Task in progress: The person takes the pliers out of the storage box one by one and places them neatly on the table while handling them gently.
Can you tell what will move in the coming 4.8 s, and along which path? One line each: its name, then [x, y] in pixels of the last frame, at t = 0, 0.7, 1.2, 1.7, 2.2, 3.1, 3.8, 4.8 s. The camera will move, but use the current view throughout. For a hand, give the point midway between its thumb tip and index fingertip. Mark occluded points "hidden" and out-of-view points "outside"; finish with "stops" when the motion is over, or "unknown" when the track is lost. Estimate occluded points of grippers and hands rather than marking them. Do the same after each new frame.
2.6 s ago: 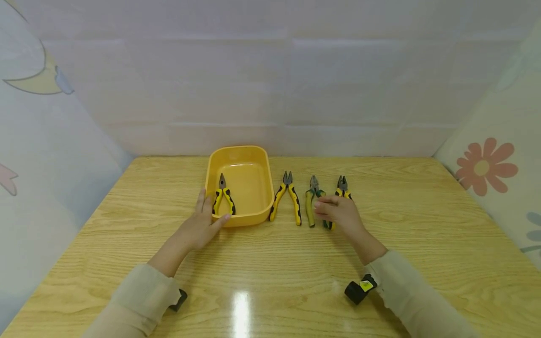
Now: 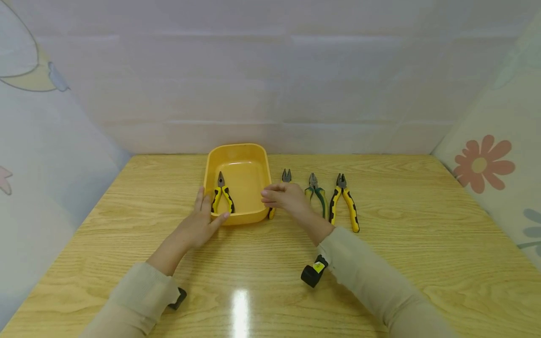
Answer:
right hand: [269, 191] [256, 192] [247, 191] [240, 190] [236, 193] [232, 205] [231, 206] [237, 206]

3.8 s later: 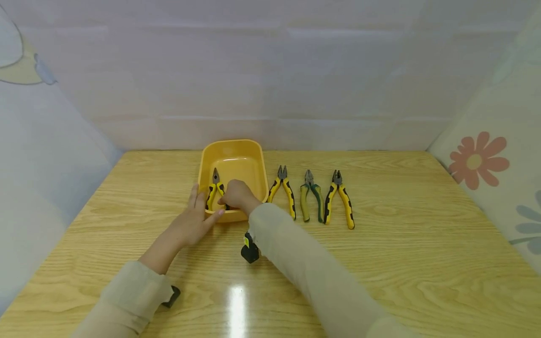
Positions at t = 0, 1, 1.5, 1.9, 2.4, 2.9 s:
small yellow and black long-nose pliers: [216, 186] [217, 185] [218, 186] [217, 185] [219, 183] [223, 174]
right hand: [226, 203] [231, 204] [235, 202] [233, 200] [233, 196] [237, 189]

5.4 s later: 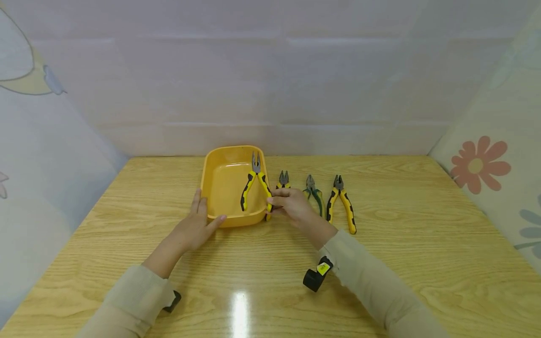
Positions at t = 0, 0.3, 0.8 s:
small yellow and black long-nose pliers: [256, 176] [262, 177] [271, 181]
right hand: [274, 196] [280, 198] [288, 202]

